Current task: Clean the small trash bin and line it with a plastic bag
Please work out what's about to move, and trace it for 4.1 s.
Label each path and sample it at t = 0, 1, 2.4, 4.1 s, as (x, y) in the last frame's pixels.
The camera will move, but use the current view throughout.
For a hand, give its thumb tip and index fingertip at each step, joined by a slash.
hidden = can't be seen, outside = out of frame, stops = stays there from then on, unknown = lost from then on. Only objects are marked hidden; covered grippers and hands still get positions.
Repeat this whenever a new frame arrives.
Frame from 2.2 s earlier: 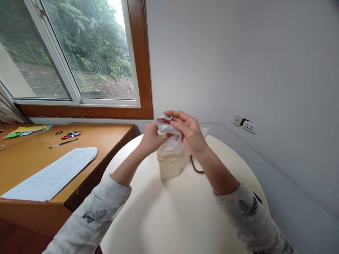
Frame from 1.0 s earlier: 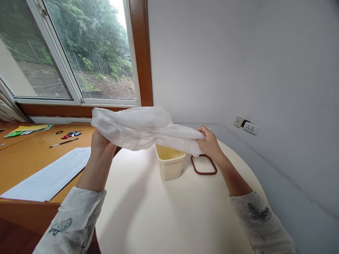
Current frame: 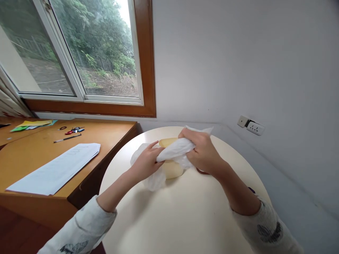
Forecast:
white plastic bag: (168, 154) (129, 136) (131, 158) (131, 158)
white plastic liner bag: (203, 131) hidden (193, 133) (171, 143)
left hand: (163, 159)/(168, 160) (120, 161)/(119, 156) (165, 169)/(160, 151) (171, 172)/(161, 151)
right hand: (191, 148)/(184, 149) (192, 124)/(190, 116) (195, 130)/(196, 129) (176, 137)/(170, 135)

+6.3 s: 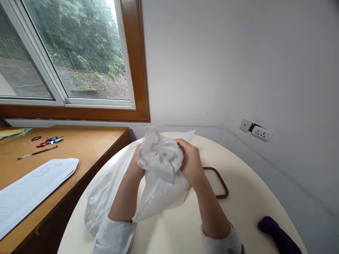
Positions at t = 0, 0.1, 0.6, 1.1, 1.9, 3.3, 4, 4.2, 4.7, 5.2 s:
left hand: (153, 145)/(154, 152) (154, 147)/(155, 152) (164, 150)/(164, 142) (169, 153)/(167, 145) (168, 153)/(169, 147) (162, 147)/(165, 146) (162, 147)/(164, 148) (161, 146)/(162, 145) (161, 147)/(165, 146) (158, 144)/(159, 144)

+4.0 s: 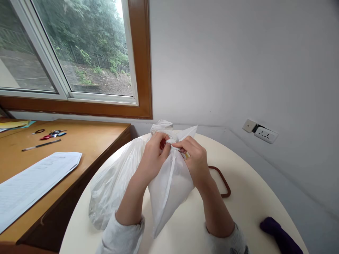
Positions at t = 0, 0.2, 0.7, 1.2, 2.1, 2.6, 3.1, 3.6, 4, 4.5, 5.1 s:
white plastic liner bag: (169, 175) (169, 175) (171, 172) (170, 173) (176, 166) (174, 173) (175, 171) (173, 169) (174, 170) (173, 173) (173, 173)
left hand: (169, 143)/(170, 144) (168, 142)/(168, 141) (168, 143)/(172, 142) (164, 140)/(165, 140) (167, 141)/(168, 141) (167, 145)/(166, 145) (172, 143)/(169, 145) (166, 140)/(168, 140) (170, 142)/(167, 142) (166, 140)/(161, 142) (168, 141)/(164, 140)
right hand: (179, 150)/(172, 149) (180, 148)/(174, 150) (183, 149)/(172, 143) (182, 152)/(174, 150) (183, 148)/(178, 142) (175, 151)/(175, 148) (179, 147)/(177, 144) (180, 148)/(176, 146) (182, 149)/(179, 149) (176, 153)/(175, 153) (172, 151)/(176, 154)

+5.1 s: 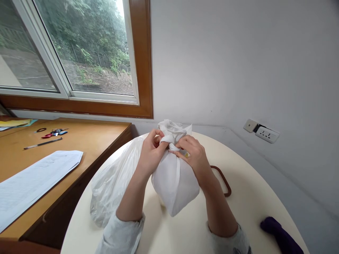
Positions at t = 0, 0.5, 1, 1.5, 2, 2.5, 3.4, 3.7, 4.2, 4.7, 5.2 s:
white plastic liner bag: (174, 171) (175, 173) (177, 176) (179, 168) (179, 169) (182, 177) (183, 173) (181, 176) (180, 174) (183, 171) (183, 172)
left hand: (169, 140)/(165, 139) (164, 142)/(165, 144) (167, 139)/(167, 144) (166, 136)/(165, 141) (173, 141)/(176, 137) (169, 143)/(172, 144) (170, 138)/(174, 136) (168, 137)/(168, 142) (169, 138)/(166, 136) (169, 139)/(169, 147) (165, 138)/(170, 136)
right hand: (173, 150)/(177, 153) (172, 149)/(180, 154) (176, 147)/(180, 153) (179, 141)/(179, 149) (178, 148)/(182, 153) (183, 139)/(182, 149) (180, 141)/(176, 144) (182, 144)/(181, 139) (178, 150)/(175, 144) (186, 145)/(184, 140) (192, 139)/(194, 142)

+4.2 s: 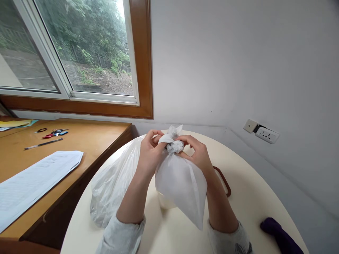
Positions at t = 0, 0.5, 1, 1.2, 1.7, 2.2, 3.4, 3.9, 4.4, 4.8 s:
white plastic liner bag: (181, 174) (183, 172) (183, 172) (183, 173) (183, 171) (184, 171) (182, 167) (181, 167) (175, 169) (174, 166)
left hand: (169, 139)/(166, 137) (169, 140)/(169, 148) (165, 139)/(170, 136) (166, 139)/(173, 135) (170, 142)/(175, 147) (169, 146)/(176, 141) (158, 137)/(161, 135) (167, 138)/(163, 125) (176, 151)/(175, 135) (167, 153)/(174, 144)
right hand: (179, 151)/(175, 144) (186, 145)/(184, 140) (192, 140)/(194, 143) (193, 141)/(194, 141) (189, 139)/(191, 121) (200, 137)/(200, 131) (205, 134)/(202, 126) (196, 179)/(189, 153) (185, 170)/(170, 170) (177, 173)/(178, 183)

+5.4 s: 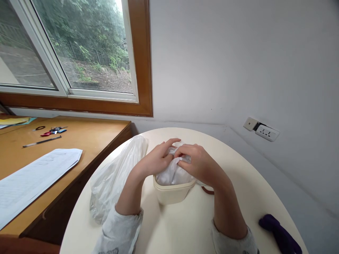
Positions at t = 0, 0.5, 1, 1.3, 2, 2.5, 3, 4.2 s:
white plastic liner bag: (173, 171) (174, 174) (180, 172) (180, 171) (179, 158) (178, 157) (169, 163) (186, 139)
left hand: (172, 154)/(182, 141) (174, 153)/(180, 152) (176, 168)/(179, 166) (179, 161)/(180, 162) (175, 146)/(172, 153) (176, 150)/(182, 153) (158, 127)/(174, 134) (135, 132)/(128, 120)
right hand: (185, 161)/(178, 164) (180, 163)/(175, 164) (195, 156)/(190, 153) (195, 161)/(195, 165) (198, 138)/(198, 129) (196, 139)/(193, 131) (179, 164)/(166, 158) (233, 130)/(220, 112)

